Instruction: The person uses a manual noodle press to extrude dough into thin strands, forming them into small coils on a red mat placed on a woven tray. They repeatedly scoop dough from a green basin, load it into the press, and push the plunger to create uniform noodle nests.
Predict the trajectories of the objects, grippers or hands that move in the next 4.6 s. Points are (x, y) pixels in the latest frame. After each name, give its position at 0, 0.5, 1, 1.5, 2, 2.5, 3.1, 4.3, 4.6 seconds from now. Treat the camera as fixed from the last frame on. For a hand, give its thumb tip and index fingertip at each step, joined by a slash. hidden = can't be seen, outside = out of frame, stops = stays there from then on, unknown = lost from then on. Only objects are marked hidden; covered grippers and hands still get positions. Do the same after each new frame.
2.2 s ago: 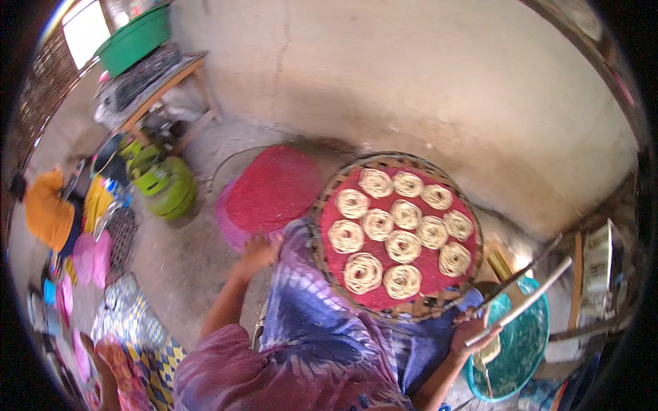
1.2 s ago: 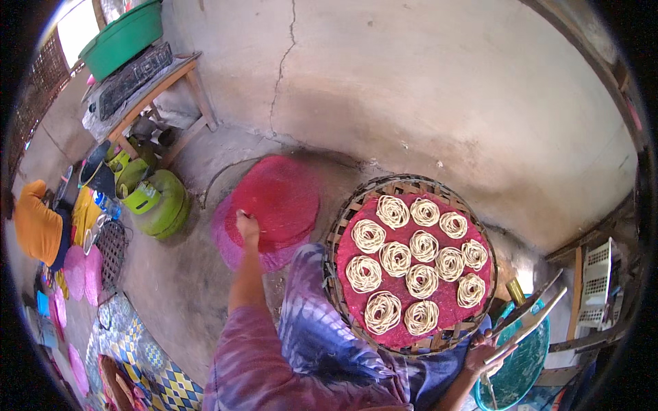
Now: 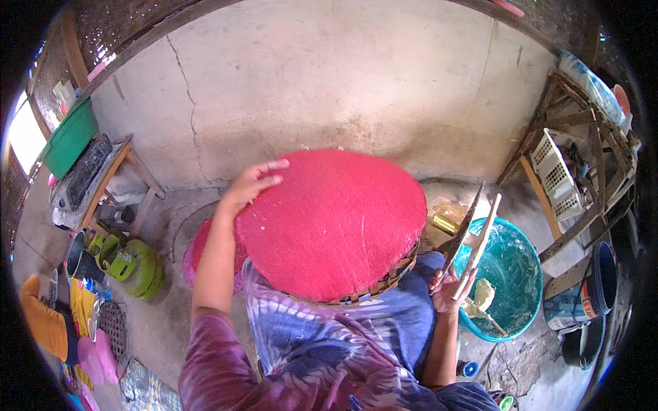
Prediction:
red round mat: (331, 222) (336, 237) (331, 235) stops
noodle press handle with brass barrel: (459, 234) (463, 234) (352, 284) (317, 247) (311, 254) (323, 255) (332, 245) (351, 245) (347, 240)
wooden press plunger: (480, 245) (482, 243) (379, 257) (338, 219) (317, 227) (329, 232) (349, 225) (360, 223) (354, 217)
left hand: (282, 180)/(286, 164) (289, 190)/(290, 173) (270, 186)/(339, 174) (231, 161)/(269, 151) (230, 184)/(242, 184) (241, 183)/(258, 185) (315, 228)/(325, 228) (260, 163)/(283, 170) (258, 152)/(275, 166)
right hand: (478, 269)/(448, 254) (481, 274)/(450, 257) (433, 290)/(379, 309) (390, 232)/(363, 267) (359, 238)/(369, 262) (374, 244)/(386, 278) (385, 251)/(387, 271) (400, 227)/(405, 268) (398, 232)/(407, 268)

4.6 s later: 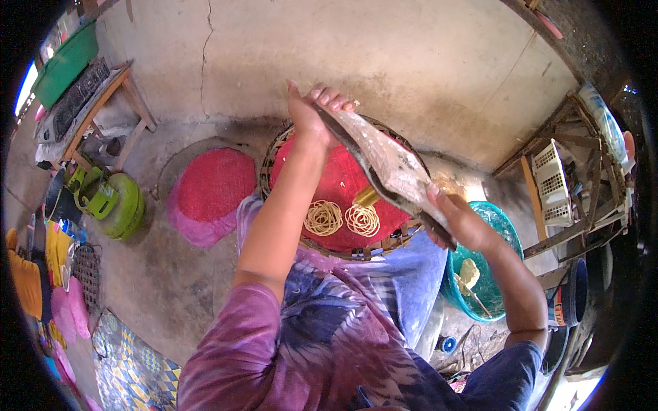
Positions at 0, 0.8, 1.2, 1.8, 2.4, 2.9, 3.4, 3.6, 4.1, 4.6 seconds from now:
noodle press handle with brass barrel: (378, 187) (400, 198) (419, 186) (409, 180) (410, 195) (425, 189) (433, 180) (443, 184) (467, 231) (463, 234)
wooden press plunger: (391, 164) (419, 190) (439, 179) (416, 163) (418, 181) (439, 181) (445, 175) (458, 184) (478, 235) (475, 237)
left hand: (292, 80)/(312, 98) (380, 179)/(373, 190) (380, 202)/(373, 168) (340, 92)/(361, 106) (342, 96)/(360, 113) (420, 152)/(419, 162) (408, 167)/(402, 175) (400, 183)/(395, 175) (272, 212)/(243, 200) (343, 259)/(339, 246)
right hand: (433, 187)/(429, 226) (450, 221)/(435, 240) (467, 215)/(447, 233) (445, 177)/(442, 214) (452, 197)/(446, 228) (468, 201)/(454, 222) (469, 200)/(453, 217) (476, 214)/(459, 230) (467, 263)/(440, 256) (465, 263)/(439, 255)

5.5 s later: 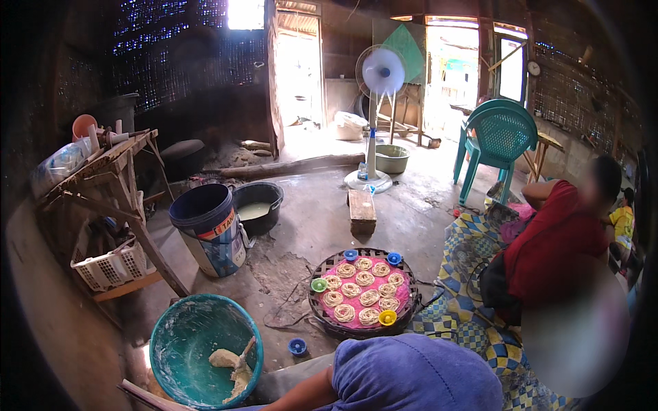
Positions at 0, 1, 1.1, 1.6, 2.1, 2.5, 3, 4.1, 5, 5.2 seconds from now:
noodle press handle with brass barrel: (152, 403) (189, 399) outside outside hidden hidden hidden outside hidden hidden
wooden press plunger: (152, 396) (179, 409) outside outside hidden outside outside stops
dough-covered spoon: (244, 360) (244, 360) (244, 360) (244, 360) (244, 360) (244, 360) (244, 360) (230, 389) outside hidden
right hand: (211, 399)/outside (215, 392)/outside (222, 402)/outside outside unknown

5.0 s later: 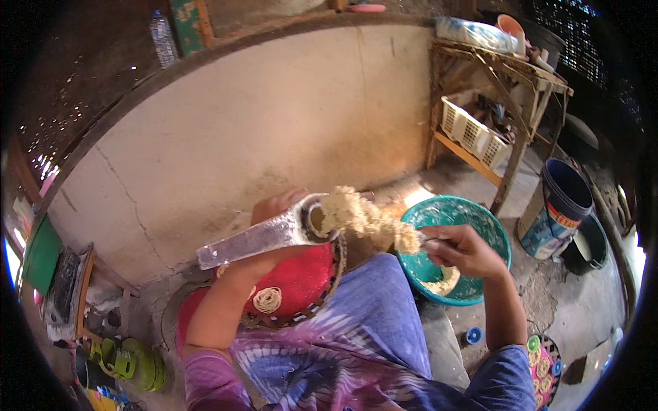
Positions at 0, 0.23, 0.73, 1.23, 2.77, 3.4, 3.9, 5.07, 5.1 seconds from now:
noodle press handle with brass barrel: (314, 219) (296, 232) (256, 232) (228, 225) (217, 226) (250, 264) (310, 313) (300, 259) (299, 258)
wooden press plunger: (395, 233) (395, 233) (395, 233) hidden hidden (335, 314) (355, 279) (298, 232) (297, 230)
dough-covered spoon: (406, 238) (333, 230) (286, 242) (263, 232) (385, 218) (451, 288) stops
left hand: (320, 230)/(312, 202) (298, 243)/(287, 220) (252, 235)/(242, 218) (240, 230)/(225, 216) (216, 213)/(208, 204) (265, 258)/(270, 255) (314, 327)/(314, 305) (228, 219)/(246, 202) (227, 221)/(243, 204)
right hand: (429, 248)/(414, 234) (399, 226)/(374, 211) (370, 241)/(344, 217) (358, 238)/(327, 214) (410, 252)/(406, 243) (351, 291)/(313, 313) (349, 315)/(357, 258) (319, 221)/(334, 259) (314, 221)/(333, 256)

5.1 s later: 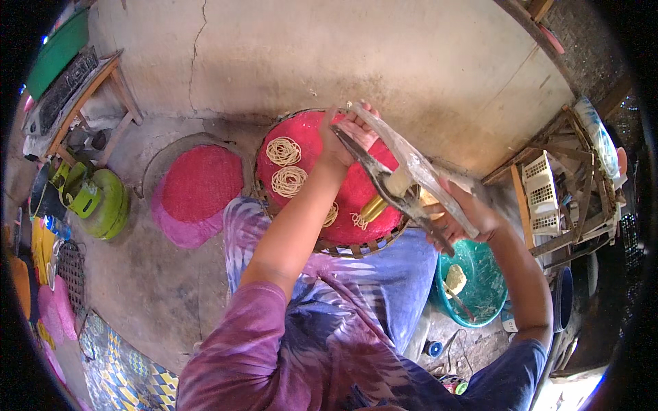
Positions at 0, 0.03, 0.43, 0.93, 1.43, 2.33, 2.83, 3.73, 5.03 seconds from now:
woven bamboo tray: (336, 183) (336, 183) (336, 183) (336, 183) (336, 183) (336, 183) (336, 183) (359, 189) (354, 190)
noodle press handle with brass barrel: (389, 192) (388, 190) (397, 186) (392, 201) (381, 199) (301, 274) (303, 280) (291, 259) (358, 194)
wooden press plunger: (416, 167) (416, 165) (420, 164) (413, 181) (398, 175) (342, 315) (344, 317) (336, 282) (374, 174)
left hand: (330, 96)/(364, 94) (326, 97)/(358, 93) (318, 92)/(349, 89) (326, 105)/(348, 108) (311, 111)/(317, 114) (255, 196)/(302, 304) (258, 209)/(309, 315) (223, 111)/(271, 201) (277, 105)/(300, 109)
right hand: (446, 175)/(417, 213) (443, 172)/(418, 211) (455, 173)/(433, 210) (453, 196)/(429, 222) (410, 203)/(378, 210) (383, 221)/(379, 210) (396, 224)/(381, 205) (360, 276)/(352, 243) (417, 183)/(414, 230)

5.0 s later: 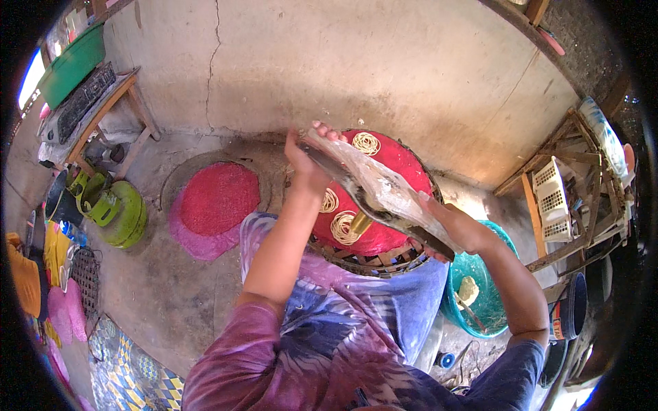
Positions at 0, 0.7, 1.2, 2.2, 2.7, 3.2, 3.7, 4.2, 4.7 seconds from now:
noodle press handle with brass barrel: (368, 208) (360, 195) (397, 209) (401, 213) (390, 200) (414, 195) (410, 188) (417, 205) (410, 191)
wooden press plunger: (382, 188) (373, 176) (410, 192) (415, 200) (404, 186) (422, 180) (419, 174) (425, 194) (420, 178)
left hand: (291, 124)/(312, 128) (275, 130)/(284, 133) (334, 133)/(353, 136) (341, 129)/(356, 142) (320, 120)/(325, 130) (355, 118)/(376, 125) (355, 108)/(371, 117) (366, 121)/(372, 135) (343, 114)/(352, 127)
right hand: (423, 196)/(422, 241) (373, 217)/(358, 218) (438, 196)/(432, 235) (462, 200)/(434, 233) (400, 227)/(390, 225) (444, 189)/(445, 221) (447, 184)/(445, 213) (474, 187)/(432, 205) (420, 204)/(405, 208)

